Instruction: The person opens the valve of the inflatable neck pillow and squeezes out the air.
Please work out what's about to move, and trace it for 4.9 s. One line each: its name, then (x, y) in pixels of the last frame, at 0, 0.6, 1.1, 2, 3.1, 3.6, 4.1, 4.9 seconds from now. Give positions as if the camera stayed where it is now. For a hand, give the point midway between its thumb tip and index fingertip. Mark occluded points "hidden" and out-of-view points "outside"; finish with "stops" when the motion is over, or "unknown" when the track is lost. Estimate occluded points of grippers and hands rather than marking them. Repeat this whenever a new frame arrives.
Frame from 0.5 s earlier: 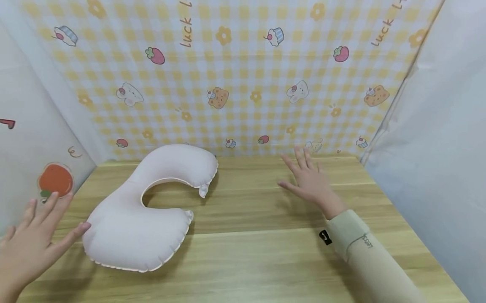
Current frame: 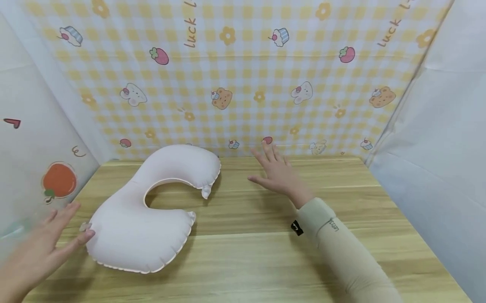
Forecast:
pale pink inflatable neck pillow: (137, 190) (137, 190) (139, 189) (141, 188) (157, 185) (163, 185) (173, 183) (190, 179)
left hand: (77, 217) (90, 216) (93, 213) (101, 215) (118, 206) (125, 204) (135, 201) (150, 198)
right hand: (246, 163) (211, 161) (198, 161) (201, 163) (221, 168) (229, 172) (239, 174) (254, 180)

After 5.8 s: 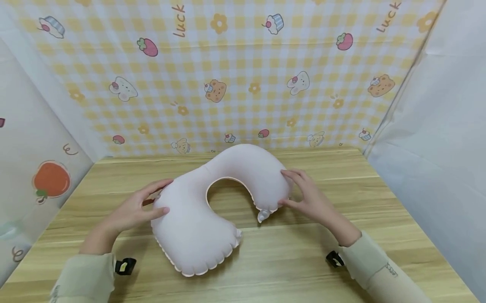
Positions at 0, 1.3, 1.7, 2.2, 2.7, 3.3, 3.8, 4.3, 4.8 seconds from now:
pale pink inflatable neck pillow: (210, 175) (212, 172) (220, 173) (236, 173) (246, 177) (247, 180) stops
left hand: (166, 195) (161, 211) (166, 209) (175, 204) (184, 202) (183, 205) (185, 202) (178, 200) (173, 189)
right hand: (278, 187) (260, 161) (270, 170) (287, 181) (300, 189) (305, 198) (306, 197) (308, 191) (301, 166)

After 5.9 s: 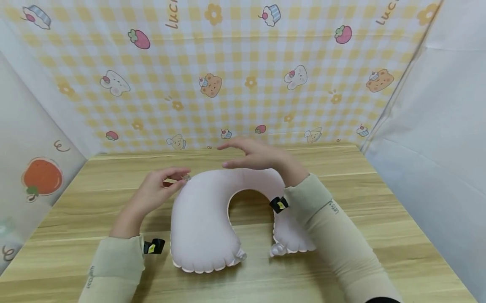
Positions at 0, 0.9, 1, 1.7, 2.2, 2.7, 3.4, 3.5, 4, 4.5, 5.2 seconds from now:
pale pink inflatable neck pillow: (243, 179) (234, 188) (233, 188) (230, 193) (230, 193) (230, 193) (230, 194) (230, 194) (230, 196) (229, 198) (229, 203)
left hand: (184, 177) (183, 180) (182, 181) (179, 185) (179, 186) (181, 184) (179, 186) (179, 187) (181, 193) (182, 194) (184, 197)
right hand: (216, 157) (195, 180) (195, 184) (193, 187) (192, 188) (192, 188) (193, 189) stops

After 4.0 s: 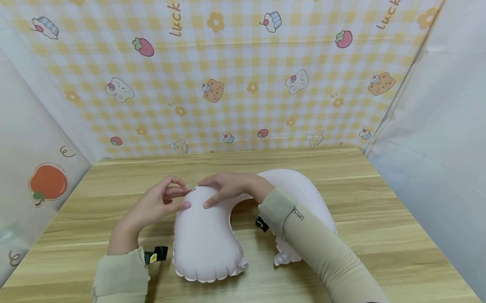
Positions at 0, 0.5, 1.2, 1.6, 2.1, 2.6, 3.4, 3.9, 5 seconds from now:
pale pink inflatable neck pillow: (232, 199) (231, 202) (231, 206) (232, 205) (233, 203) (231, 212) (230, 216) stops
left hand: (184, 197) (185, 198) (187, 200) (184, 203) (190, 212) (193, 216) (193, 218) stops

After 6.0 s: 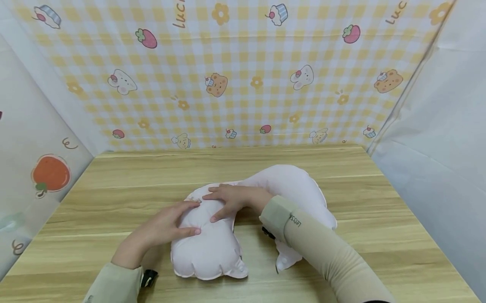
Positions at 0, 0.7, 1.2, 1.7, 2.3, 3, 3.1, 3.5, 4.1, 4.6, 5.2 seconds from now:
pale pink inflatable neck pillow: (230, 217) (230, 219) (230, 220) (232, 216) (246, 191) stops
left hand: (197, 218) (197, 220) (196, 221) (190, 211) (195, 201) (200, 207) stops

